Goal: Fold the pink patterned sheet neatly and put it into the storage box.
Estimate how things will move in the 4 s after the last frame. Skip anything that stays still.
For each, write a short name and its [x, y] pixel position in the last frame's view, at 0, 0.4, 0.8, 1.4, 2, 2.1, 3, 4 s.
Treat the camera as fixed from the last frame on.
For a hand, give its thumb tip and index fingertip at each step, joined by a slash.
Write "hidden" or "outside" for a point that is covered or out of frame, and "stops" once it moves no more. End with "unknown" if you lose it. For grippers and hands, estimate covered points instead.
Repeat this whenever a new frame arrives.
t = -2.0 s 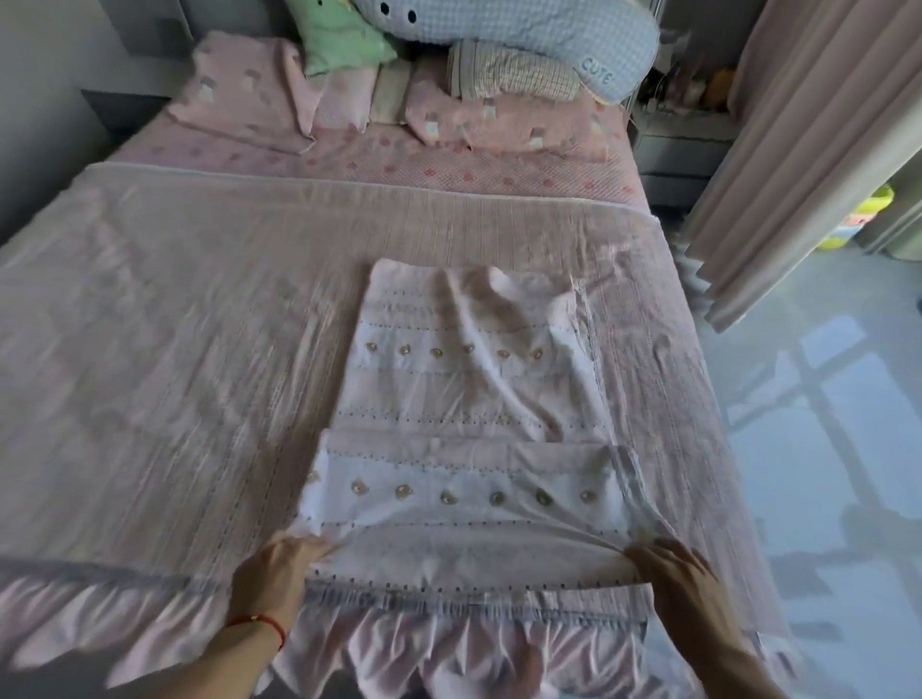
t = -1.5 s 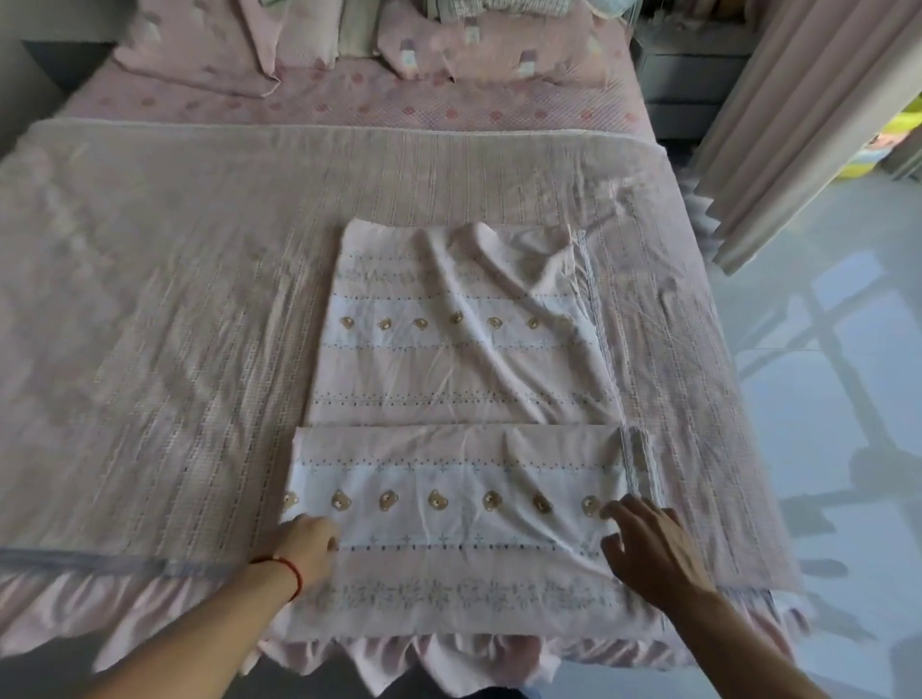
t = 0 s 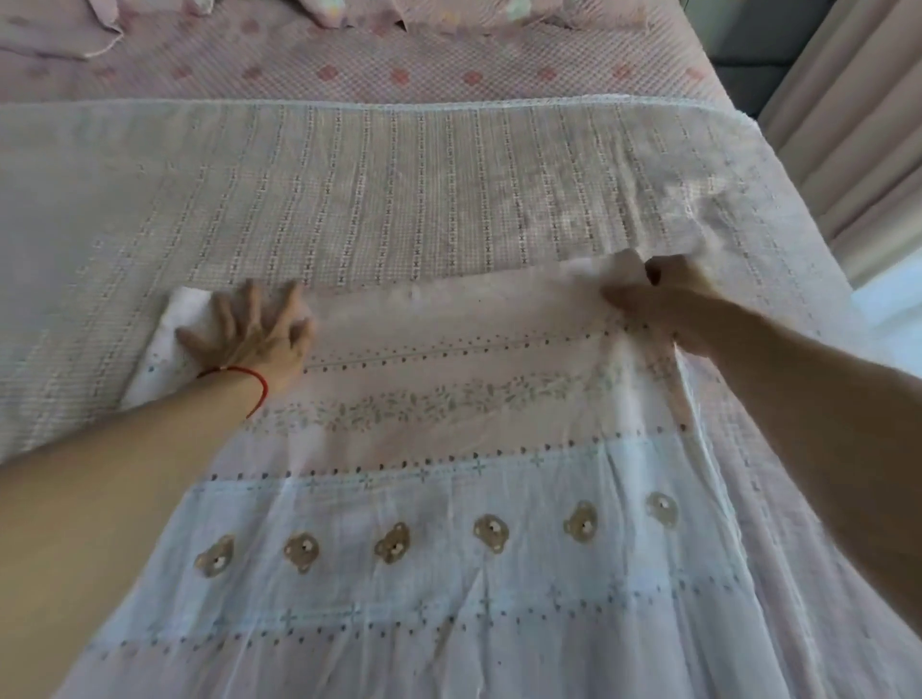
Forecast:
pink bear-patterned sheet: [432, 519] [438, 554] [438, 554] [438, 554] [438, 554] [438, 554] hidden [399, 582]
left hand: [310, 321]/[294, 284] [315, 321]/[292, 284] [309, 355]/[281, 318] outside outside outside unknown
right hand: [604, 287]/[623, 293] [541, 314]/[565, 252] [511, 378]/[536, 306] outside outside outside unknown

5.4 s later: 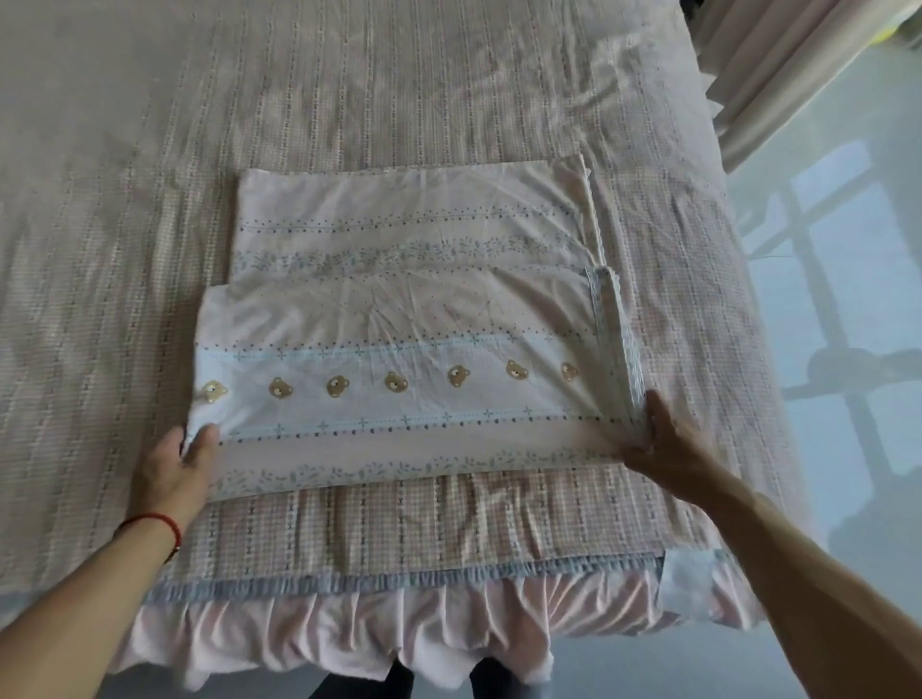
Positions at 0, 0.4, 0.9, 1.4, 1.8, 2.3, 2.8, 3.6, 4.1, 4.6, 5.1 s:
pink bear-patterned sheet: [418, 339] [415, 334] [423, 337] [408, 325] [421, 190] [419, 218] [419, 218] [421, 218] [358, 165] [316, 205] [321, 221]
left hand: [215, 422]/[207, 447] [216, 424]/[208, 447] [204, 429]/[208, 464] [110, 347]/[95, 339] [130, 100]/[118, 94] [297, 211]/[283, 183] [388, 153]/[380, 114] [451, 203]/[449, 166] [329, 179]/[335, 165] [280, 210]/[248, 203] [266, 205]/[228, 224]
right hand: [630, 458]/[632, 414] [637, 440]/[634, 397] [616, 416]/[626, 428] [696, 351]/[706, 322] [653, 62]/[657, 96] [520, 210]/[543, 179] [456, 160]/[468, 120] [565, 198]/[568, 222] [412, 114]/[410, 96] [303, 195]/[304, 188] [336, 211]/[356, 174]

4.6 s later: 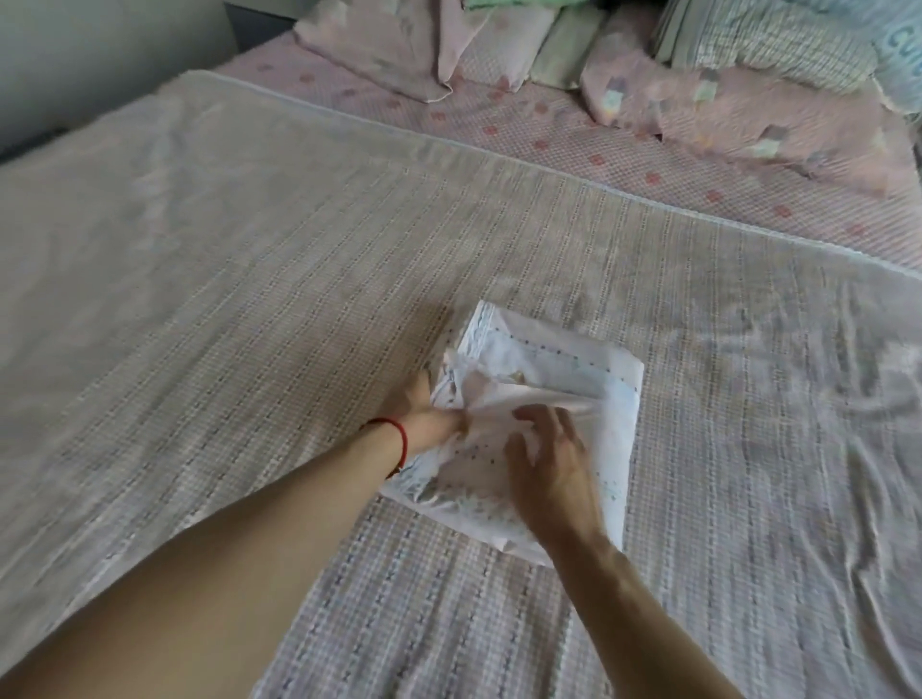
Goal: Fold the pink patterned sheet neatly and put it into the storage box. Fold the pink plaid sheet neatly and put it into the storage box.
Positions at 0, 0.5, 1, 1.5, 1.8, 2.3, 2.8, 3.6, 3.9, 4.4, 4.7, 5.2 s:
pink bear-patterned sheet: [519, 429] [507, 435] [494, 528] hidden hidden hidden hidden hidden hidden hidden hidden hidden
left hand: [476, 416]/[440, 385] [460, 399]/[408, 393] [451, 463]/[429, 471] unknown
right hand: [519, 429]/[518, 412] [534, 438]/[566, 398] [578, 567]/[561, 571] unknown

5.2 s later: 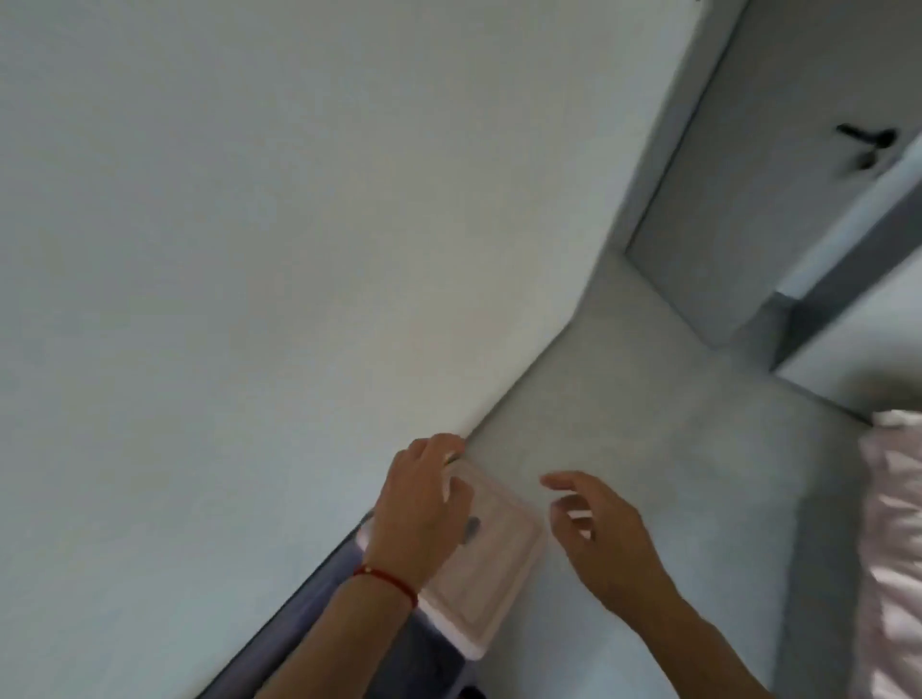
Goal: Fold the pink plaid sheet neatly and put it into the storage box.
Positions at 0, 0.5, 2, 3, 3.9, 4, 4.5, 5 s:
left hand: [454, 479]/[463, 445] outside outside outside outside outside outside outside
right hand: [555, 513]/[541, 485] outside outside outside outside outside outside outside

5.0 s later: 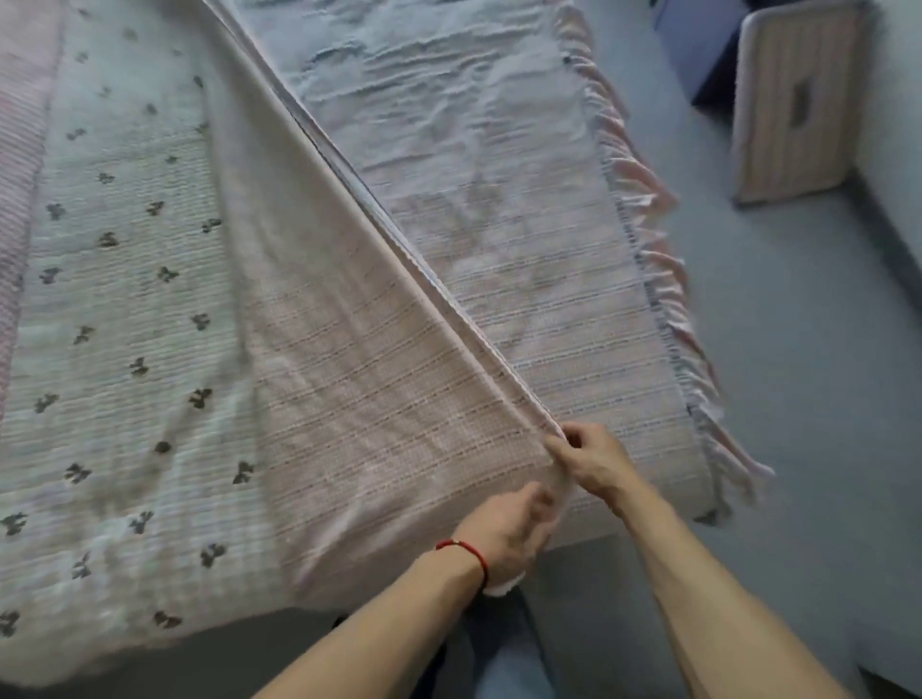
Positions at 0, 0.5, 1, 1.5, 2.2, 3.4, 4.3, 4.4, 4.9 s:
pink plaid sheet: [432, 288] [437, 226] [442, 271] [277, 199] stops
left hand: [545, 520]/[550, 494] [491, 510]/[502, 471] [476, 528]/[480, 497] [615, 474]/[623, 438] outside outside outside outside outside
right hand: [539, 435]/[560, 462] [561, 528]/[561, 488] [533, 527]/[540, 525] [751, 601]/[761, 614] outside outside outside outside outside

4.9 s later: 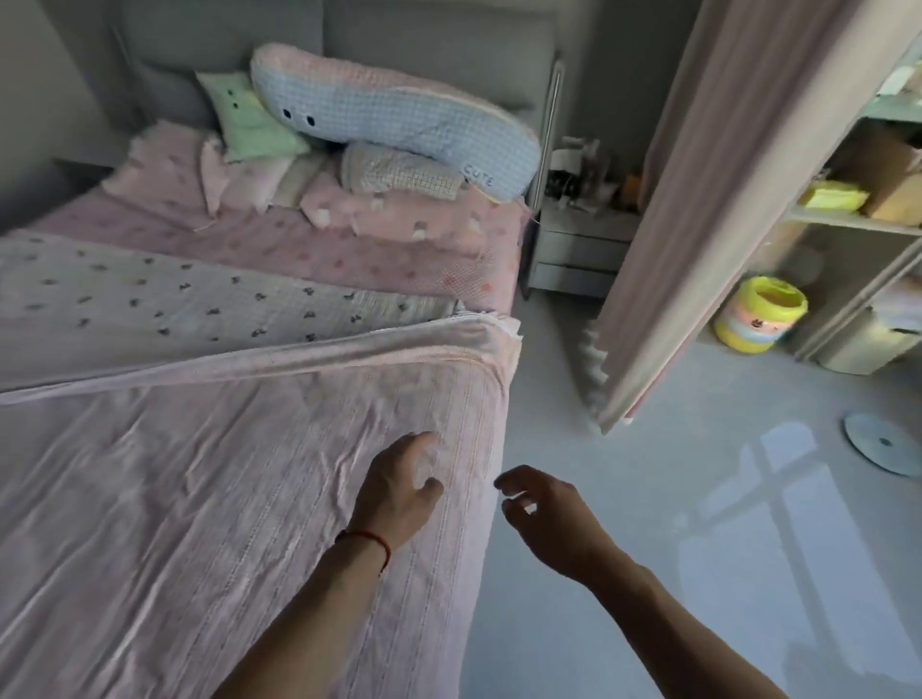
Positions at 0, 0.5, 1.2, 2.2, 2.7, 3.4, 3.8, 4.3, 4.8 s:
pink plaid sheet: [216, 512] [216, 512] [365, 381] [355, 397] [272, 463] [312, 565] [312, 579] [295, 594] [305, 601]
left hand: [437, 478]/[437, 431] [444, 368]/[426, 349] [461, 349]/[425, 380] [445, 375]/[456, 378] [421, 485]/[427, 501] outside outside outside outside
right hand: [509, 502]/[496, 489] [481, 344]/[474, 340] [497, 366]/[486, 345] [492, 382]/[485, 367] [536, 514]/[521, 493] outside outside outside outside

